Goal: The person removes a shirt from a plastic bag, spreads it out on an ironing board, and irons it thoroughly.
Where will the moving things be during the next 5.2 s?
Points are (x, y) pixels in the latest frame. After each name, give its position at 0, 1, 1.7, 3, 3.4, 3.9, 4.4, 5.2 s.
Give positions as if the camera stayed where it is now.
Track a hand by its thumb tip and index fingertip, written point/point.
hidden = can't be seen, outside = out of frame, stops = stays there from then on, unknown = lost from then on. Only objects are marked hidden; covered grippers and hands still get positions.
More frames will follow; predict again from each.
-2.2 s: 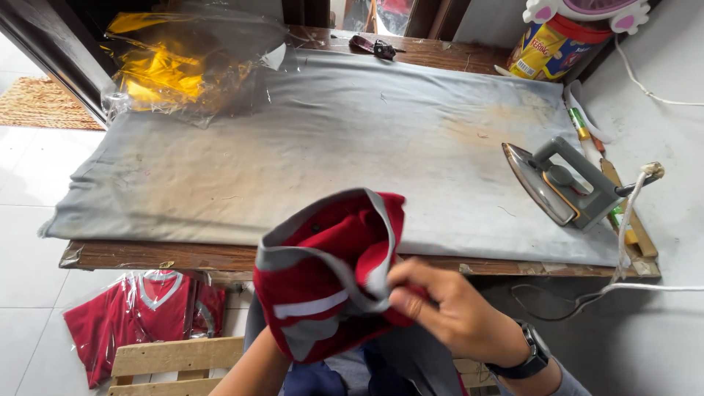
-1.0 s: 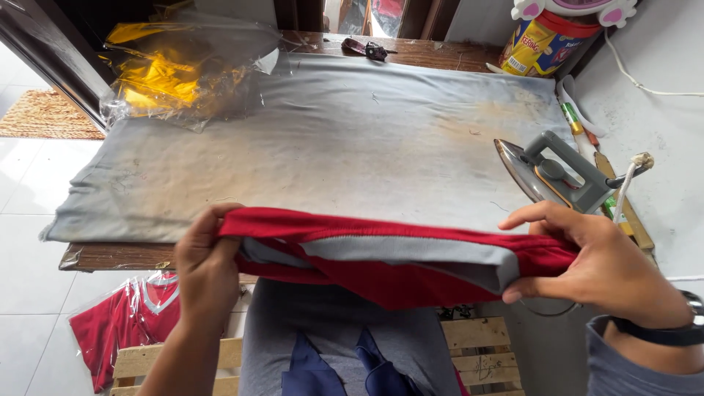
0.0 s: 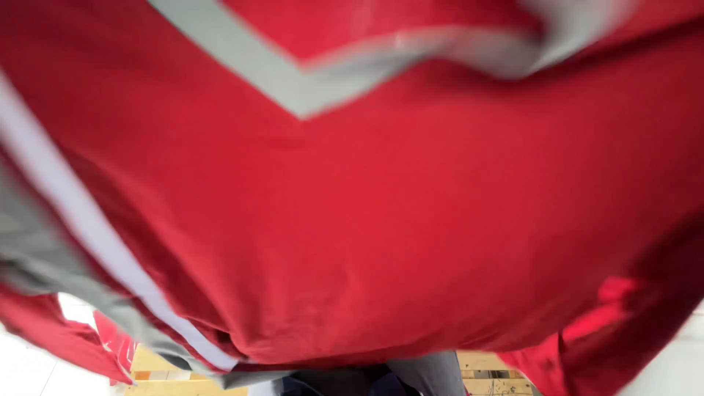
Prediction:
red long-sleeved shirt with grey V-neck: (352, 209) (346, 262) (295, 296) (269, 232) (271, 228) (274, 234) (270, 234) (268, 233)
left hand: (63, 71)/(66, 82) (377, 166)/(351, 170) (230, 286)/(204, 250) (203, 170)/(194, 152) (289, 235)/(314, 216) (276, 245)/(306, 236) (273, 167)/(278, 153) (299, 175)/(297, 160)
right hand: (584, 79)/(584, 69) (432, 182)/(434, 176) (498, 299)/(492, 297) (527, 223)/(541, 220) (525, 233)/(528, 170) (515, 259)/(512, 213) (507, 252)/(513, 201) (511, 273)/(512, 208)

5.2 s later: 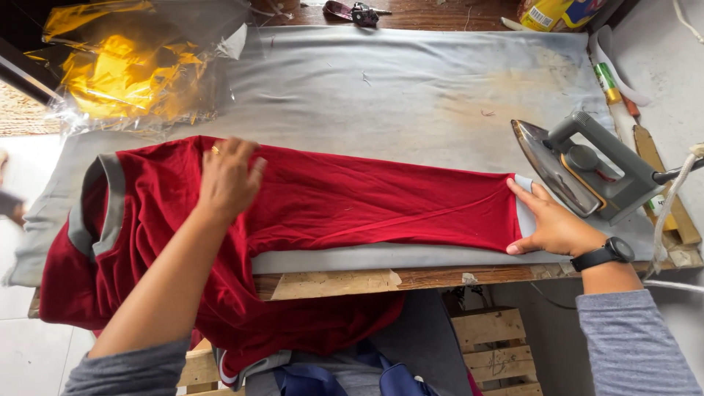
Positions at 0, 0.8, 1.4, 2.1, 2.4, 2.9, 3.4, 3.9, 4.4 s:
grey electric iron with white cord: (583, 167) (583, 167) (482, 187) (314, 184) (272, 174) (315, 217) (341, 215) (313, 214) (335, 204)
left hand: (255, 165)/(251, 146) (264, 195)/(241, 158) (236, 198)/(217, 170) (210, 185)/(205, 162) (205, 185)/(197, 165) (209, 182)/(199, 164) stops
right hand: (509, 254)/(510, 177) (497, 203)/(524, 144) (452, 176)/(498, 160) (285, 180)/(324, 158) (243, 169)/(281, 149) (299, 222)/(320, 188) (324, 220)/(353, 190) (296, 216)/(318, 180) (312, 204)/(347, 173)

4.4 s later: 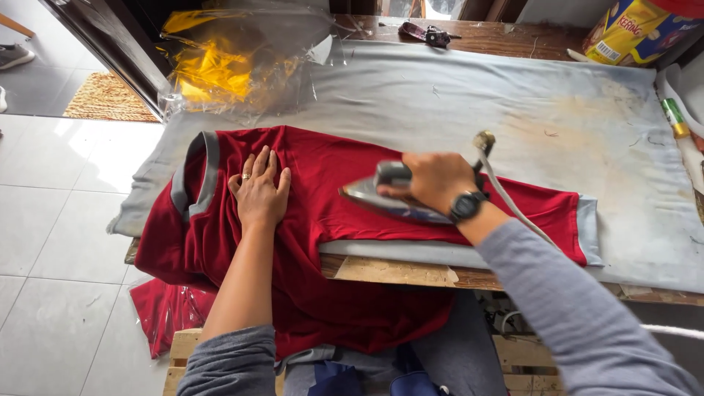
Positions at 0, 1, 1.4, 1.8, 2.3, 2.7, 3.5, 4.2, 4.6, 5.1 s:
grey electric iron with white cord: (407, 195) (520, 235) (524, 223) (520, 211) (513, 202) (445, 179) (354, 158) (565, 212) (423, 220) (370, 151)
right hand: (382, 195)/(416, 171) (500, 235)/(539, 212) (503, 224)/(545, 203) (501, 211)/(541, 189) (487, 201)/(527, 185) (417, 173)/(460, 159) (335, 140)/(365, 131) (550, 173)/(600, 188) (416, 223)/(442, 197) (352, 142)/(391, 128)

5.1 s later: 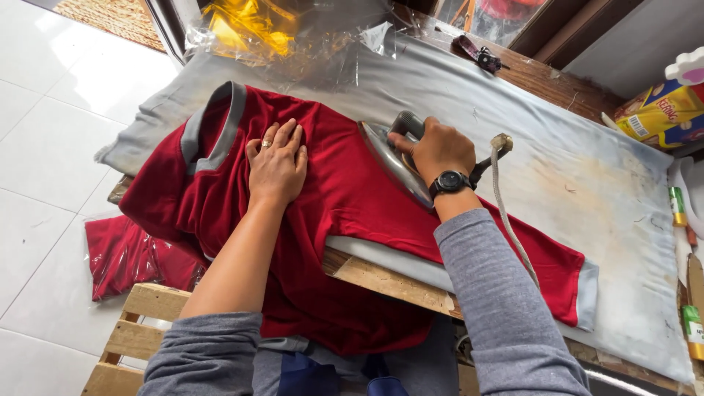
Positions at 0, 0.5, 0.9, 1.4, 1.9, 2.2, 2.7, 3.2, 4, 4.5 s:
red long-sleeved shirt with grey V-neck: (306, 222) (306, 222) (306, 222) (306, 222) (306, 222) (306, 222) (306, 257) outside outside (575, 346)
grey electric iron with white cord: (407, 161) (494, 261) (462, 257) (481, 199) (591, 204) stops
left hand: (304, 151)/(300, 130) (303, 152)/(299, 130) (304, 153)/(298, 131) (304, 154)/(300, 131) (301, 153)/(296, 132) (223, 165)/(207, 131) (122, 183)/(125, 186) (531, 357)/(502, 294) (283, 296)/(296, 278) (257, 142)/(249, 132)
right hand: (386, 144)/(426, 141) (482, 258)/(519, 246) (448, 253)/(488, 242) (475, 192)/(497, 185) (530, 180)/(566, 152) (476, 201)/(483, 202) (663, 244)/(674, 254) outside outside unknown

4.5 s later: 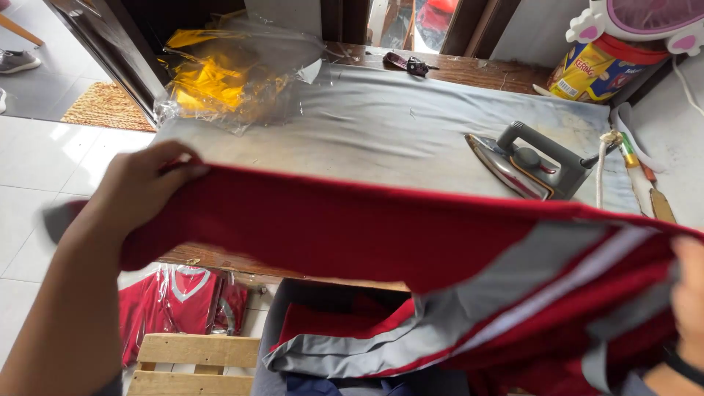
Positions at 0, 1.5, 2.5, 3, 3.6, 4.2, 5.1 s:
red long-sleeved shirt with grey V-neck: (462, 264) (446, 267) (419, 243) (423, 253) stops
grey electric iron with white cord: (530, 165) (530, 165) (521, 163) (364, 209) (286, 165) (269, 196) (390, 234)
left hand: (204, 170)/(198, 164) (201, 196)/(188, 180) (203, 172)/(208, 155) (202, 174)/(200, 156) (198, 173)/(195, 153) (197, 177)/(197, 158) (198, 175)/(200, 157)

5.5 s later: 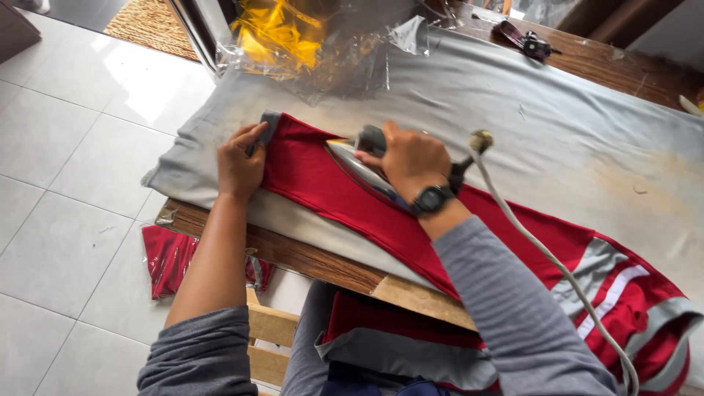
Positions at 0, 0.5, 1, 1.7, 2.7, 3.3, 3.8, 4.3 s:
red long-sleeved shirt with grey V-neck: (523, 280) (523, 280) (523, 280) (523, 280) (562, 361) hidden hidden (486, 282)
grey electric iron with white cord: (383, 167) (397, 215) (622, 198) (680, 200) stops
left hand: (260, 144)/(266, 122) (256, 143)/(263, 122) (248, 143)/(256, 124) (266, 134)/(261, 109) (509, 207)/(535, 199) unknown
right hand: (355, 160)/(391, 145) (373, 211)/(401, 187) (600, 190)/(651, 175) (678, 378)/(682, 377) outside unknown

